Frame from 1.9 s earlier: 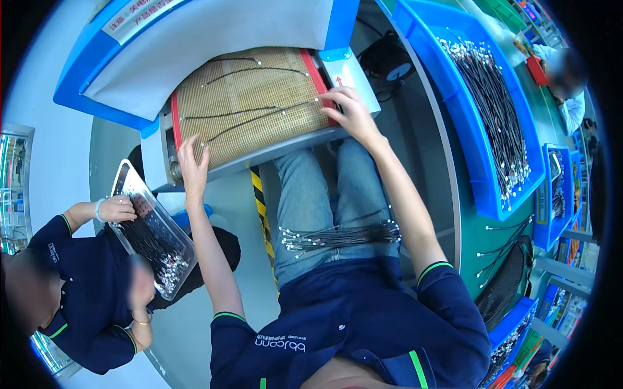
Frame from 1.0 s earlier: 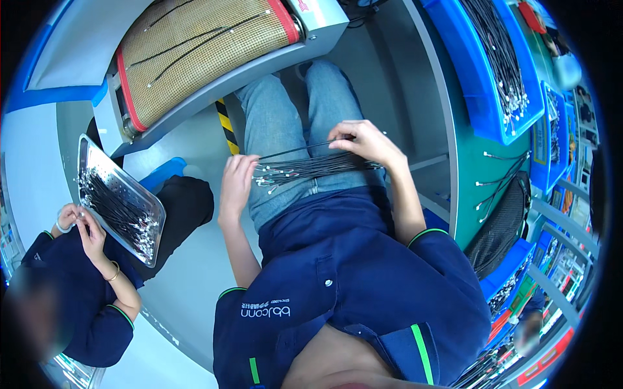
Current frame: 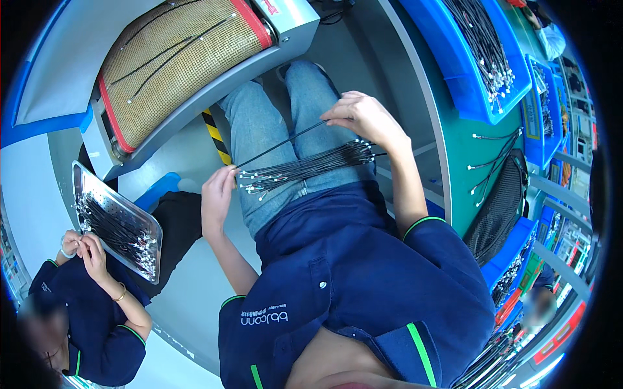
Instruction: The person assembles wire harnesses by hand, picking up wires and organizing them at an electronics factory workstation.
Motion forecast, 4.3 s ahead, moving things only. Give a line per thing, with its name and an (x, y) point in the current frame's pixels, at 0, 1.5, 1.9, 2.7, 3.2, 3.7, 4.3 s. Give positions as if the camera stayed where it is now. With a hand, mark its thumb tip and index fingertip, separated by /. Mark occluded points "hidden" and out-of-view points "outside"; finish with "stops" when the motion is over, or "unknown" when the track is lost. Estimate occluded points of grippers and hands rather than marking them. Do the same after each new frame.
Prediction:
black cable with metal connectors: (284, 142) (277, 153) (276, 153) (275, 127) (274, 134) (271, 136) (271, 139)
left hand: (232, 170)/(233, 167) (264, 165)/(260, 159) (266, 162)/(263, 157) (217, 169)/(214, 167) (218, 173)/(214, 172) (211, 177)/(207, 175) (211, 179)/(207, 177)
right hand: (331, 124)/(324, 115) (280, 160)/(279, 154) (279, 156)/(279, 151) (347, 113)/(344, 106) (342, 117)/(342, 111) (337, 123)/(340, 118) (334, 127)/(339, 123)

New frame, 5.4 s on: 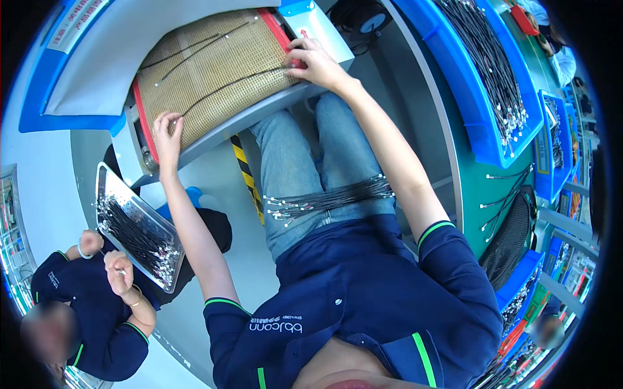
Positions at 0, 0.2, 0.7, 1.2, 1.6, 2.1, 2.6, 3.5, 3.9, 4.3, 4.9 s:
black cable with metal connectors: hidden hidden (331, 197) (337, 191) (348, 217) (378, 300) (332, 230) (307, 173) (314, 190) (316, 196) (325, 197)
left hand: (181, 119)/(176, 114) (198, 136)/(190, 127) (299, 197)/(299, 192) (295, 207)/(296, 205) (312, 241)/(312, 238) (331, 327)/(328, 324) (290, 265)/(291, 265) (291, 182)/(287, 175) (309, 197)/(308, 191) (312, 199)/(314, 195) (320, 200)/(320, 196)
right hand: (289, 71)/(288, 62) (314, 113)/(313, 106) (340, 197)/(340, 193) (369, 190)/(366, 184) (379, 217)/(373, 210) (403, 297)/(399, 293) (350, 229)/(344, 221) (312, 175)/(311, 169) (321, 190)/(317, 186) (328, 197)/(321, 195) (329, 200)/(328, 193)

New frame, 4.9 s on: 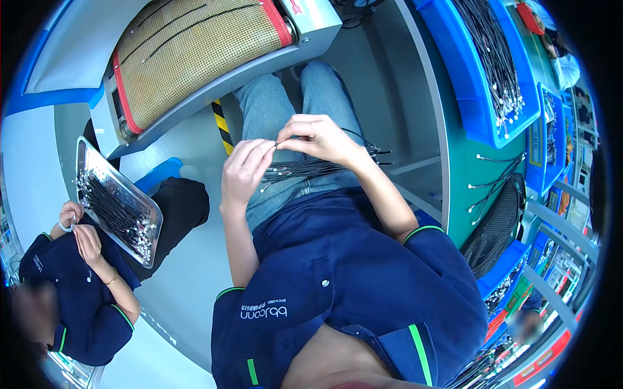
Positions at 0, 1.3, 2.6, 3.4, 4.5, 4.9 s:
black cable with metal connectors: (277, 144) (282, 115) (278, 123) (275, 131) (205, 32) (205, 32)
left hand: (271, 149)/(269, 142) (224, 155)/(221, 152) (223, 160)/(221, 156) (217, 160)/(215, 156) (168, 75)/(162, 69) (262, 148)/(262, 140)
right hand: (282, 148)/(282, 139) (353, 108)/(353, 101) (352, 111)/(353, 106) (344, 118)/(347, 111) (294, 48)/(296, 43) (321, 154)/(322, 149)

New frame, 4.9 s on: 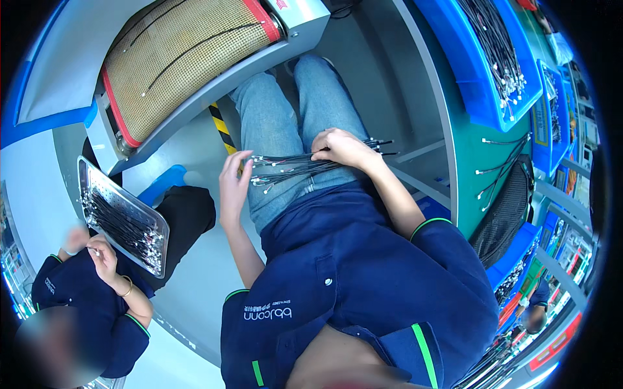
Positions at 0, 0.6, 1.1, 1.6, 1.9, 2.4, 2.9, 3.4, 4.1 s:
black cable with metal connectors: (302, 156) (313, 207) (312, 164) (280, 128) (276, 121) (290, 125) (316, 123) (331, 118) (339, 135)
left hand: (249, 159)/(248, 151) (271, 223)/(269, 212) (256, 196)/(253, 191) (233, 171)/(232, 165) (230, 168)/(228, 162) (221, 170)/(225, 164) (253, 160)/(253, 150) (260, 167)/(257, 159) (264, 168)/(260, 162)
right hand: (313, 160)/(315, 153) (328, 214)/(323, 203) (364, 158)/(358, 149) (340, 120)/(331, 111) (341, 106)/(335, 98) (357, 100)/(351, 93) (298, 142)/(284, 135) (274, 162)/(269, 154) (275, 166)/(275, 155)

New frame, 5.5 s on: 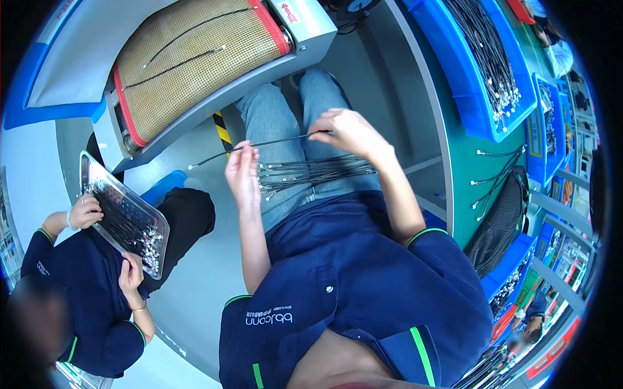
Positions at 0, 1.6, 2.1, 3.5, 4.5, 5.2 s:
black cable with metal connectors: (268, 143) (262, 146) (253, 144) (229, 41) stops
black cable with metal connectors: hidden hidden hidden (295, 146) (370, 131) (361, 134)
right hand: (312, 137)/(314, 131) (325, 137)/(328, 131) (320, 128)/(320, 105) (301, 140)/(303, 135) (343, 146)/(340, 141) (327, 151)/(322, 145)

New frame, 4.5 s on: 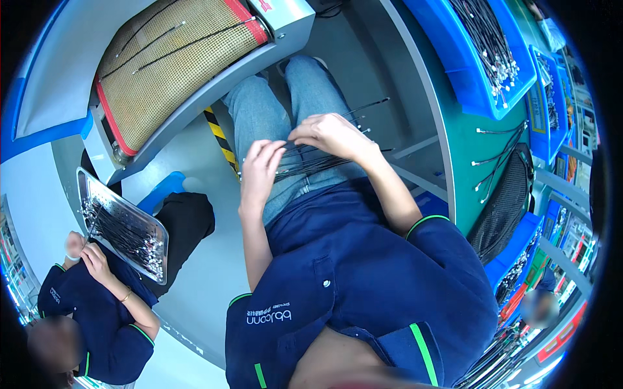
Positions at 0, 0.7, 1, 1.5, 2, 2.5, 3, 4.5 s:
black cable with metal connectors: (333, 119) (321, 124) (319, 125) (300, 138) (276, 128) (246, 128) (227, 133) (232, 139)
left hand: (282, 151)/(282, 144) (266, 154)/(264, 147) (267, 153)/(262, 147) (265, 155)/(261, 151) (227, 149)/(224, 145) (236, 139)/(236, 129) (204, 147)/(206, 138) (206, 154)/(207, 145)
right hand: (299, 141)/(296, 136) (279, 150)/(274, 144) (277, 151)/(273, 145) (281, 146)/(279, 141) (302, 124)/(299, 117) (263, 128)/(267, 121) (293, 110)/(290, 103) (298, 126)/(303, 120)

